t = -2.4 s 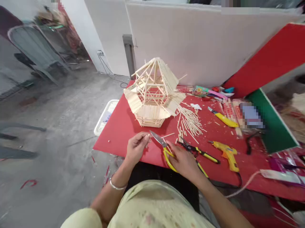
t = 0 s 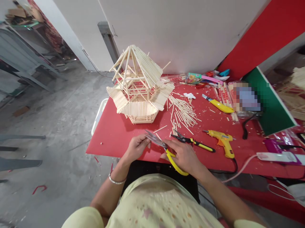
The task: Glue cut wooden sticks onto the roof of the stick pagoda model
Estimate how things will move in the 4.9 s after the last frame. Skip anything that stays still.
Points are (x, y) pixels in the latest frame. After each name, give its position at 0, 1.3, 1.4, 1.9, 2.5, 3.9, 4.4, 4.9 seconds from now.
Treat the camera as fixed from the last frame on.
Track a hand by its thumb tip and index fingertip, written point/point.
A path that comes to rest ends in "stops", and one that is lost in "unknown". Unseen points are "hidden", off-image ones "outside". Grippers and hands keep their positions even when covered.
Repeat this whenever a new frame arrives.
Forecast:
scissors with yellow and red handles: (165, 146) (146, 134) stops
yellow hot glue gun: (223, 139) (223, 139) (223, 139) (234, 128) (195, 1) (153, 15) (151, 20) (152, 20)
thin wooden stick: hidden (181, 134) (188, 133) (187, 118) (127, 76) (126, 67) stops
left hand: (150, 138)/(151, 145) (177, 143)/(176, 143) (184, 145)/(182, 148) (183, 131)/(182, 133) (131, 89)/(136, 94) (129, 82)/(132, 89) stops
right hand: (164, 154)/(162, 141) (186, 137)/(179, 140) (200, 140)/(189, 138) (229, 138)/(230, 138) (193, 24)/(195, 22) (152, 30)/outside (151, 32)/outside (152, 33)/(160, 3)

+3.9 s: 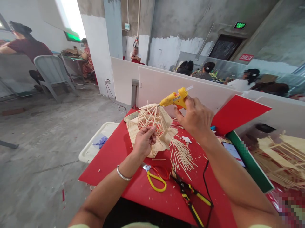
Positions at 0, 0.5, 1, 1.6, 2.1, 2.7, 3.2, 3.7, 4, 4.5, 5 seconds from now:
yellow hot glue gun: (176, 99) (175, 100) (175, 100) (177, 98) (175, 98) (175, 98) (175, 99) (176, 99) (178, 109) (173, 115) (173, 115)
right hand: (177, 107)/(184, 97) (177, 108)/(183, 98) (177, 108)/(182, 98) (179, 107)/(185, 97) (179, 106)/(182, 97) (180, 107)/(183, 98) (180, 107)/(183, 98) (181, 108)/(184, 99) (180, 118)/(184, 108) (178, 123)/(180, 114) (178, 123)/(180, 114)

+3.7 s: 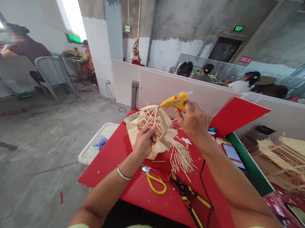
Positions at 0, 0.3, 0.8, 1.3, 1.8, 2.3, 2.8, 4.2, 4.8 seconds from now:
yellow hot glue gun: (176, 101) (177, 111) (173, 117) (173, 117) (173, 117) (175, 115) (178, 113) (178, 105) (181, 106)
right hand: (181, 110)/(184, 102) (180, 120)/(184, 110) (178, 125)/(180, 116) (178, 125)/(180, 116) (179, 125)/(180, 117) (178, 123)/(182, 115) (178, 122)/(184, 114) (177, 113)/(184, 107) (175, 115)/(184, 109)

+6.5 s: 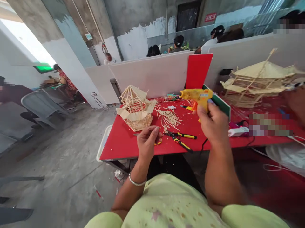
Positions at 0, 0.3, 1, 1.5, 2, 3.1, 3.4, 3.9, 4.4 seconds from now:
yellow hot glue gun: (199, 96) (198, 122) (201, 130) stops
thin wooden stick: (154, 128) (154, 128) (154, 128) (154, 128) (154, 128) (154, 128) (157, 127) (164, 126) (155, 120)
left hand: (158, 130)/(160, 129) (167, 128)/(167, 128) (158, 127)/(158, 128) (154, 127)/(154, 128) (154, 127)/(154, 128) (150, 127)/(150, 129) (160, 127)/(160, 129) (164, 122)/(164, 121) (150, 122)/(152, 127)
right hand: (200, 109)/(196, 108) (200, 124)/(201, 127) (174, 124)/(174, 125) (168, 122)/(169, 123) (168, 122)/(169, 121) (157, 136)/(156, 136) (179, 129)/(179, 128) (170, 129)/(170, 130) (154, 115)/(155, 115)

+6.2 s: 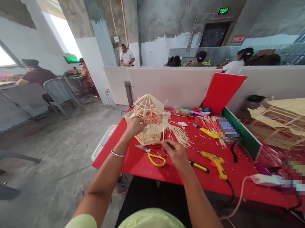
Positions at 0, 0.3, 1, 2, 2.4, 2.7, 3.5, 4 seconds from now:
thin wooden stick: (163, 134) (171, 136) (155, 129) (148, 112) (177, 149) hidden hidden hidden
thin wooden stick: hidden hidden hidden hidden hidden hidden (186, 115) (153, 122)
right hand: (163, 142)/(160, 144) (169, 147)/(166, 147) (154, 133)/(152, 130) (162, 138)/(159, 137) (188, 135)/(188, 136) (181, 131)/(181, 132) (189, 121)/(186, 122) (155, 129)/(153, 129)

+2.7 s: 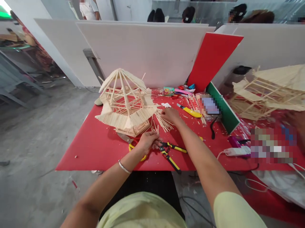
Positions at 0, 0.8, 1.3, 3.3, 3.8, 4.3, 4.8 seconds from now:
thin wooden stick: hidden (166, 96) (106, 117) hidden hidden hidden hidden
left hand: (159, 135)/(159, 134) (163, 135)/(163, 135) (103, 123)/(112, 122) (161, 134)/(162, 134) (160, 123)/(161, 122) (164, 124)/(164, 124) (163, 126)/(162, 128)
right hand: (162, 115)/(163, 115) (169, 104)/(167, 105) (109, 127)/(111, 126) (172, 115)/(171, 115) (162, 107)/(161, 107) (148, 106)/(149, 104) unknown

